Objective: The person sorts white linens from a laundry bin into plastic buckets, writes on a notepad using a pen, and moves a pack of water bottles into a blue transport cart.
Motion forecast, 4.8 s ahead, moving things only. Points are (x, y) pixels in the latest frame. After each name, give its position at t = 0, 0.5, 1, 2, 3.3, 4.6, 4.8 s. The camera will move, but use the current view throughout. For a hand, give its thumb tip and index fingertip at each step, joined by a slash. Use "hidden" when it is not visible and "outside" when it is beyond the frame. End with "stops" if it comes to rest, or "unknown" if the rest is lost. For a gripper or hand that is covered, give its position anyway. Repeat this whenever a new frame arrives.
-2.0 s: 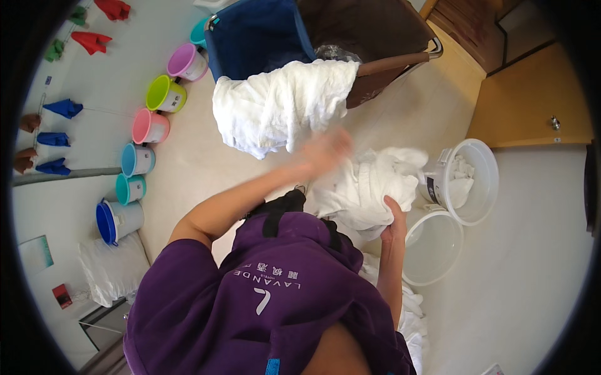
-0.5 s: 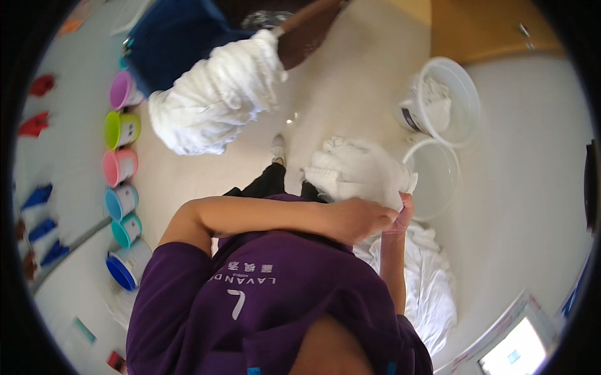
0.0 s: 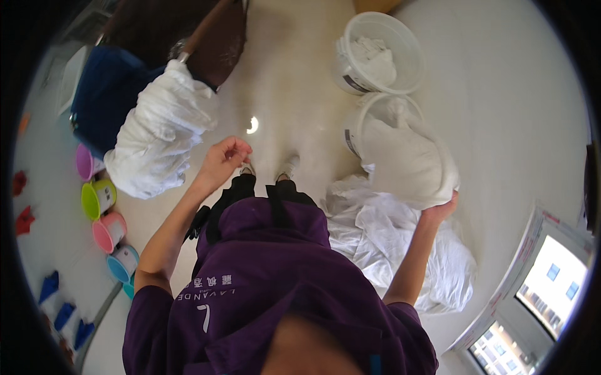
bundle of white towels: (408, 164) (366, 143) stops
bundle of white towels: hidden hidden hidden (346, 43) outside (332, 74) (413, 71)
left hand: (246, 154)/(250, 151) (147, 147)/(145, 145) (142, 173)/(140, 178) (167, 155)/(163, 157) (138, 186)/(134, 192) (155, 165)/(152, 172) (143, 168)/(145, 173)
right hand: (452, 189)/(448, 174) (383, 130)/(382, 121) (245, 144)/(240, 138) outside outside (376, 70)/(381, 70) (436, 73)/(439, 70)

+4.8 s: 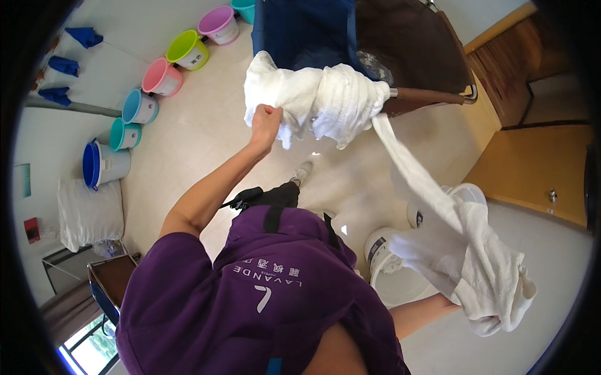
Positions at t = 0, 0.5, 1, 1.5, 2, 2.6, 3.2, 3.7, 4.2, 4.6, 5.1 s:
bundle of white towels: (484, 267) (438, 241) (427, 265) (403, 294) hidden hidden hidden hidden hidden hidden hidden
bundle of white towels: hidden hidden hidden hidden (251, 84) (317, 66) (273, 4) outside outside outside outside
left hand: (281, 107)/(274, 110) (457, 109)/(457, 105) (394, 261)/(410, 261) (252, 98)/(249, 89) (241, 94)/(239, 98) (308, 68)/(315, 55) outside outside outside outside outside
right hand: (491, 278)/(493, 278) (458, 262)/(464, 252) (451, 319)/(457, 307) (428, 308)/(435, 307) (365, 191)/(369, 176) (335, 76)/(327, 60) (349, 137)/(354, 135) (413, 65)/(406, 59) (376, 125)/(376, 125) (427, 104)/(419, 107) (396, 91)/(395, 93)

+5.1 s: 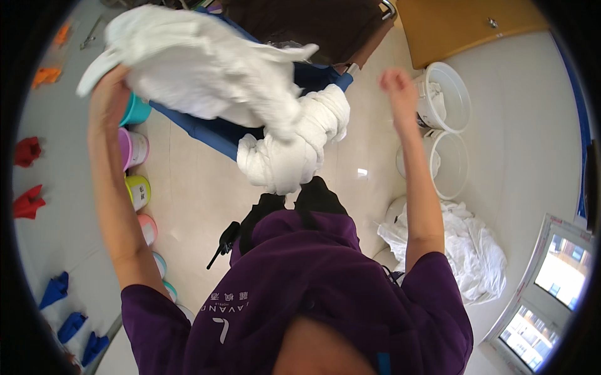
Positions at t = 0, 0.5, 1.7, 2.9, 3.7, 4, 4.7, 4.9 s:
bundle of white towels: (207, 70) (219, 89) (232, 106) (486, 154) (441, 163) stops
bundle of white towels: hidden hidden (279, 155) (279, 155) (279, 155) (294, 153) (221, 91) (263, 103)
left hand: (128, 59)/(135, 43) (227, 73)/(237, 23) (227, 116)/(234, 39) (511, 185)/(520, 171) (254, 105)/(258, 103) (279, 165)/(293, 156) (228, 69)/(222, 56) (270, 134)/(272, 83)
right hand: (377, 78)/(373, 77) (366, 100)/(368, 92) (251, 58)/(256, 44) (495, 194)/(487, 179) (310, 186)/(310, 177) (293, 197)/(297, 198) (289, 194)/(292, 185) (317, 191)/(318, 192)

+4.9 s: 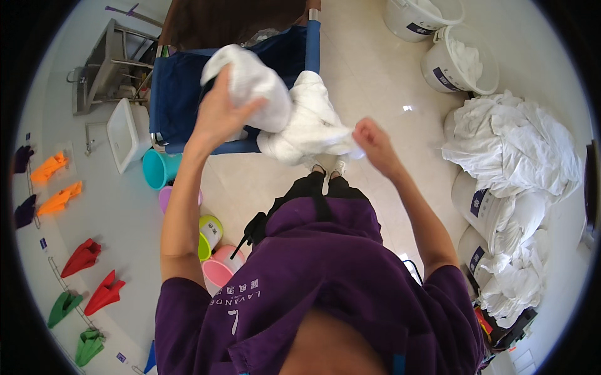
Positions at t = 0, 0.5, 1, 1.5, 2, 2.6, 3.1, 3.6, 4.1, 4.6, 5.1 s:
bundle of white towels: (249, 86) (206, 76) (123, 132) (247, 152) (193, 130) (372, 57) (508, 57) (467, 61) stops
clear plastic bottle: (270, 90) (270, 90) (270, 90) (270, 90) (270, 90) (270, 90) (270, 90) (270, 90) (270, 90) (270, 90) (281, 99)
left hand: (263, 105)/(238, 65) (130, 97)/(136, 79) (71, 147)/(78, 127) (221, 171)/(213, 137) (141, 147)/(134, 132) (442, 118)/(473, 97) (457, 84)/(475, 65) (279, 91)/(276, 80) (269, 113)/(267, 109) (275, 95)/(272, 89) (283, 101)/(282, 97)
right hand: (349, 136)/(350, 136) (370, 105)/(372, 98) (329, 134)/(331, 133) (258, 153)/(246, 122) (328, 88)/(326, 80) (415, 80)/(392, 69) (543, 71)/(536, 64) (375, 55)/(374, 47) (315, 61)/(313, 24) (316, 49)/(317, 19) (322, 50)/(321, 19)

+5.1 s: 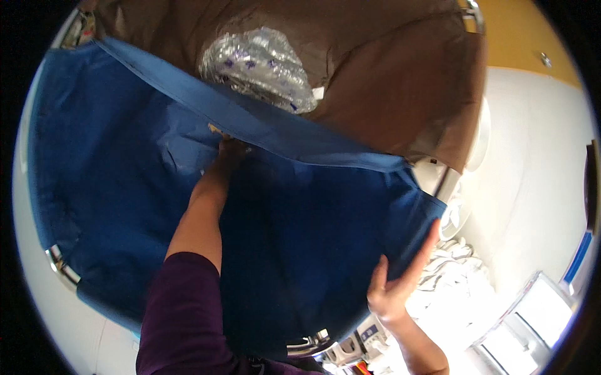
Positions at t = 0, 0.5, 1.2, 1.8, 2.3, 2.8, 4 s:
clear plastic bottle: (239, 147) (239, 172) (260, 199) outside outside outside hidden
left hand: (240, 150)/(239, 141) (221, 176)/(222, 154) (244, 225)/(234, 198) outside/(335, 372) outside outside outside
right hand: (391, 259)/(437, 223) (383, 252)/(432, 219) (376, 274)/(423, 257) outside outside outside outside

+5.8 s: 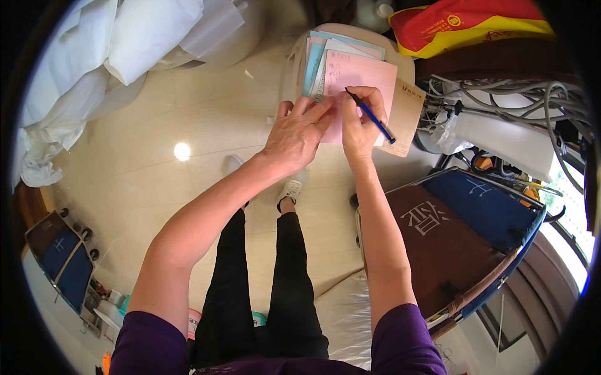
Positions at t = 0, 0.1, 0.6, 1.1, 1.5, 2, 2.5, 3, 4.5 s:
blue pen: (370, 115) (369, 109) (366, 112) (367, 111) (367, 112) (367, 111) (370, 118) (367, 117) (353, 95)
left hand: (316, 133)/(329, 118) (318, 131)/(328, 120) (316, 129)/(326, 124) (316, 130)/(327, 123) (315, 129)/(330, 119) (315, 130)/(328, 121) (313, 129)/(330, 118) (313, 129)/(329, 120) (261, 229)/(264, 224)
right hand: (350, 96)/(352, 93) (347, 91)/(351, 89) (344, 93)/(344, 94) (344, 94)/(344, 97) (344, 92)/(345, 94) (345, 93)/(345, 96) (347, 100)/(347, 100) (345, 98)/(344, 98) (371, 101)/(360, 81)

